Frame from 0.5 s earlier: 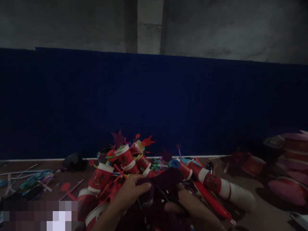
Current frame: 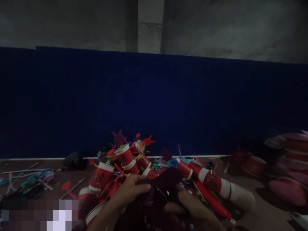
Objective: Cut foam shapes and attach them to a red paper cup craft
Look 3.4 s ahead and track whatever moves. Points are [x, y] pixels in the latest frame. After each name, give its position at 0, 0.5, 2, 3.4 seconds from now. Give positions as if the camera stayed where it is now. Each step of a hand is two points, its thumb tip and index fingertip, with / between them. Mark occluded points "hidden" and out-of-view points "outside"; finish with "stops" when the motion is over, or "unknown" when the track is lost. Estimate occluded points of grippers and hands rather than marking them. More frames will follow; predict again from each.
black-handled scissors: [169, 200] [169, 201] [187, 219] [163, 186]
dark purple foam piece with blue ornament: [165, 182] [163, 184] [167, 195] [145, 176]
left hand: [152, 187]/[152, 189] [152, 192]/[152, 193] [162, 189]/[159, 198] [149, 178]/[148, 176]
right hand: [164, 209]/[158, 193] [164, 215]/[158, 198] outside/[181, 218] [156, 190]/[160, 197]

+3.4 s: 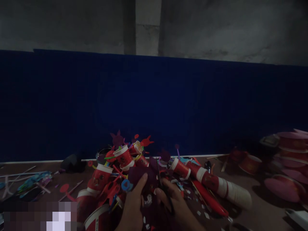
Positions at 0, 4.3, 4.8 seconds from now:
left hand: [148, 178]/[146, 176] [150, 183]/[151, 186] unknown
right hand: [154, 190]/[159, 197] [154, 194]/[152, 188] [152, 192]/[156, 193]

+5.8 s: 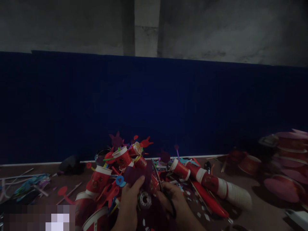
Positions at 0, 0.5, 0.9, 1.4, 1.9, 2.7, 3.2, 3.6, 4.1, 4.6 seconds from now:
black-handled scissors: [161, 187] [169, 177] [171, 181] [157, 191] [157, 190] [157, 192] [157, 192] [157, 193] [158, 194] [159, 197]
dark purple foam piece with blue ornament: [139, 175] [153, 175] [158, 172] [141, 161] [145, 163] [146, 163] [150, 163] [151, 163] [153, 165] [154, 169]
left hand: [144, 177]/[143, 175] [153, 187]/[151, 182] [156, 184]/[152, 184] [145, 174]/[141, 178] [148, 177]/[144, 184] [148, 177]/[144, 183] [149, 177]/[146, 183] [148, 177]/[144, 183] [149, 179]/[144, 184] [150, 182]/[144, 187]
right hand: [154, 190]/[156, 197] [163, 178]/[165, 184] [163, 179]/[164, 187] [151, 204]/[147, 190] [151, 204]/[147, 197] [151, 201]/[156, 204] [149, 201]/[154, 204] [150, 203]/[157, 205] [150, 204]/[156, 204] [151, 206]/[157, 207]

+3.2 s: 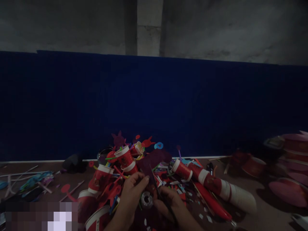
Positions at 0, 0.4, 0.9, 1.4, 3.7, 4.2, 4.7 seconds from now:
black-handled scissors: [159, 192] [159, 193] [160, 194] [161, 197] hidden [169, 203] [169, 203]
dark purple foam piece with blue ornament: [153, 162] [154, 163] [155, 165] [156, 169] [165, 186] [155, 180] [165, 183]
left hand: [151, 176]/[148, 182] [150, 177]/[146, 183] [151, 179]/[146, 183] [152, 182]/[145, 187] [151, 197]/[149, 197] [153, 195]/[151, 196] [154, 189]/[149, 192]
right hand: [151, 200]/[156, 204] [152, 203]/[158, 205] [152, 204]/[158, 204] [153, 206]/[158, 207] unknown

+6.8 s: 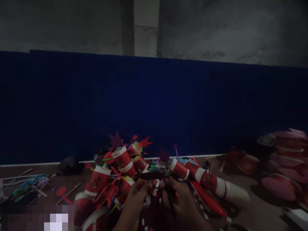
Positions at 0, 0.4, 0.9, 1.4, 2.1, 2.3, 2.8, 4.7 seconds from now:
black-handled scissors: [168, 188] [167, 185] [153, 194] [154, 194] [153, 195] [153, 195] [153, 195] [166, 192]
dark purple foam piece with blue ornament: [152, 176] [145, 177] [140, 176] [140, 178] [140, 179] [140, 179] [140, 178] [143, 166]
left hand: [153, 182]/[151, 185] [153, 185]/[151, 186] [146, 178]/[145, 178] [147, 180]/[145, 178] [146, 181]/[145, 178] [148, 181]/[146, 179] [147, 180]/[146, 178] [146, 175]/[140, 186]
right hand: [162, 191]/[160, 191] [160, 190]/[158, 184] [147, 208]/[142, 196] [146, 205]/[141, 192] [143, 205]/[140, 192] [145, 204]/[140, 191] [144, 204]/[142, 198] [162, 199]/[166, 207]

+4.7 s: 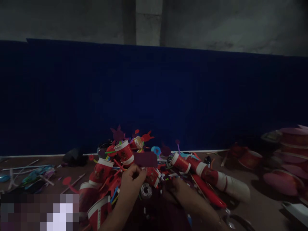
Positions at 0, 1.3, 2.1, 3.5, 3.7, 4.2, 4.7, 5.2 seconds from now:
black-handled scissors: [167, 185] [164, 181] [165, 180] [165, 180] [165, 179] [165, 179] [164, 179] [163, 181]
dark purple foam piece with blue ornament: [145, 160] [146, 164] [148, 166] [145, 163] [145, 163] [143, 162] [142, 161] [141, 159]
left hand: [147, 169]/[142, 178] [147, 167]/[144, 164] [149, 169]/[145, 164] [146, 167]/[143, 170] [146, 166]/[143, 168] [142, 165]/[139, 166] [139, 163]/[135, 162] [142, 167]/[142, 168]
right hand: [163, 190]/[168, 198] [156, 184]/[155, 185] [156, 183]/[157, 186] [156, 181]/[160, 188] [156, 181]/[161, 188] [157, 183]/[163, 189] [155, 186]/[163, 192] [153, 185]/[160, 191]

